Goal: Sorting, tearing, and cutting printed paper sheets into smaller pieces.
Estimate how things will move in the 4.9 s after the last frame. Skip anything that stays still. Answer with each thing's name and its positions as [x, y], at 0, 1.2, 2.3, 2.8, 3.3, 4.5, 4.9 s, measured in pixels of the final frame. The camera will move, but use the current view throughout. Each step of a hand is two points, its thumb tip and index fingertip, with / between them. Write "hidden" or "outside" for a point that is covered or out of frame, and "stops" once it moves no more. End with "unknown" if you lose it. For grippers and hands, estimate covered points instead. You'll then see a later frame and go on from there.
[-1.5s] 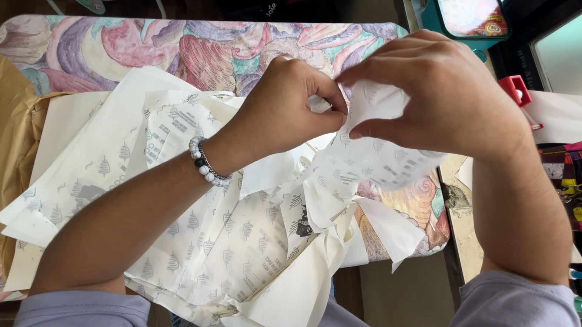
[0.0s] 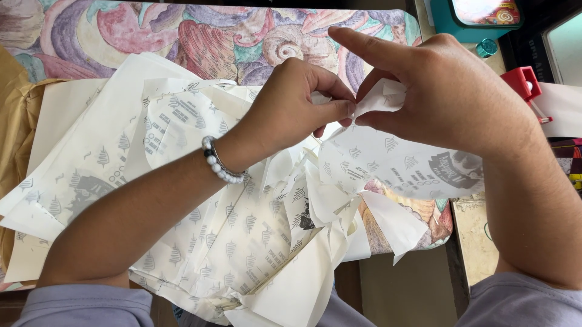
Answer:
stack of printed paper sheets: [209, 209] [209, 209] [209, 209] [209, 209] [209, 209] [206, 200] [179, 198]
torn printed paper piece: [409, 159] [436, 159] [410, 99] [388, 114] stops
white paper offcut with curled strip: hidden [193, 168] [64, 251] [27, 274] [9, 259] outside outside
left hand: [359, 107]/[355, 116] [179, 90]/[169, 114] unknown
right hand: [365, 113]/[333, 34] [422, 105]/[382, 60] [401, 110]/[405, 78] [299, 283]/[272, 215] [289, 270]/[279, 244] [156, 294]/[158, 250] [149, 264]/[166, 236]

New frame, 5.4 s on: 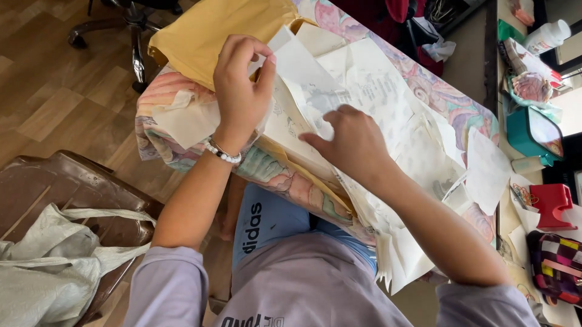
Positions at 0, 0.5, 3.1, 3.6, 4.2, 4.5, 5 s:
stack of printed paper sheets: [387, 136] [386, 137] hidden [366, 135] [368, 142] stops
left hand: [265, 53]/[267, 58] [205, 30]/[207, 28] [408, 67]/[413, 49] [326, 85]/[313, 61] [332, 104]/[322, 81] [332, 97]/[318, 67] [320, 52]/[315, 43]
right hand: [304, 139]/[327, 121] [323, 115]/[339, 132] unknown

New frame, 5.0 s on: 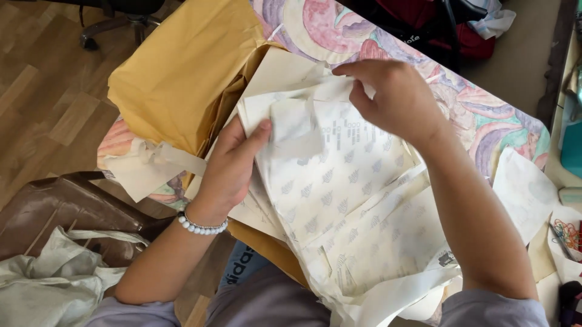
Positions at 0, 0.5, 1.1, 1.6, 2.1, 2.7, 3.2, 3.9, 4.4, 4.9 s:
stack of printed paper sheets: [350, 200] [341, 189] [361, 212] [360, 211] [354, 211] [358, 214] [343, 201] [327, 204] [328, 204] [333, 212]
left hand: [266, 122]/[270, 98] [272, 138]/[292, 117] [300, 166]/[301, 165] [299, 166]/[297, 167] [290, 171]/[296, 168] [291, 153]/[287, 144] [250, 126]/[274, 115] [257, 140]/[284, 123] [265, 152]/[288, 133] [286, 187]/[290, 142]
right hand: [359, 83]/[335, 75] [308, 137]/[291, 91] [322, 170]/[326, 161] [314, 157]/[320, 154] [311, 200]/[327, 161] [295, 170]/[310, 142] [300, 146]/[291, 139] [276, 149]/[269, 139] [280, 152]/[279, 157] [305, 167]/[302, 163]

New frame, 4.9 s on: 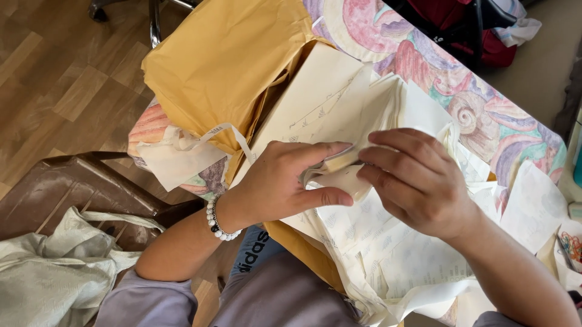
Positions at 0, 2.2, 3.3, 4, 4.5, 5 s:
stack of printed paper sheets: [400, 223] [520, 231] [433, 237] [382, 242] [377, 216] [377, 216]
torn printed paper piece: hidden outside [379, 282] [441, 272] [483, 259] hidden
left hand: [346, 193]/[348, 147] [433, 131]/[467, 81] [356, 236]/[391, 183] outside [379, 282]/[398, 231] [338, 257]/[369, 229]
right hand: [372, 175]/[364, 170] outside outside/[405, 276] [452, 252]/[494, 220] [525, 240]/[555, 213] unknown

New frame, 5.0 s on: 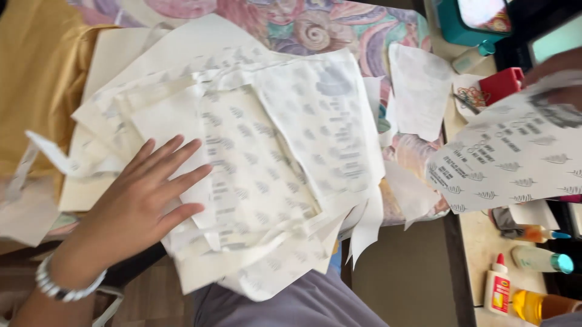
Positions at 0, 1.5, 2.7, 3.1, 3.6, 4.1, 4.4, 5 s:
torn printed paper piece: hidden [465, 77] [418, 93] stops
torn printed paper piece: hidden hidden hidden hidden [271, 265] [252, 260] [299, 284] [450, 268]
long white paper strip: hidden hidden hidden [243, 261] [256, 230] [265, 204] [250, 188] [194, 123]
left hand: [200, 210]/[212, 169] [396, 129]/[408, 115] [185, 296]/[224, 228] [208, 264]/[220, 252] [228, 245]/[230, 232] [235, 196]/[243, 206] [185, 165]/[190, 184] [60, 85]/[39, 105]

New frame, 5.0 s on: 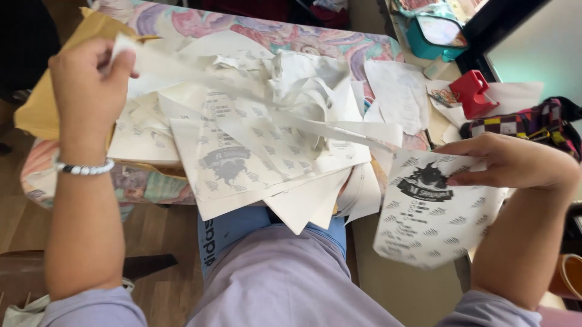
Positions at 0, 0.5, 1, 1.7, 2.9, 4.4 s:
stack of printed paper sheets: [268, 141] [268, 141] [268, 141] [268, 141] [268, 141] [304, 102]
torn printed paper piece: [436, 209] [427, 187] [421, 116] [464, 61] [391, 53] hidden
long white paper strip: [218, 84] [374, 145] [275, 149] [254, 149] [256, 141] hidden
left hand: [132, 44]/[116, 57] [379, 154]/[378, 157] [294, 155]/[298, 148] [274, 158]/[281, 142] [245, 128]/[275, 127] outside
right hand: [454, 182]/[430, 151] [454, 172]/[427, 153] [427, 85]/[419, 71] [476, 38]/[480, 47] [382, 107]/[384, 68] outside

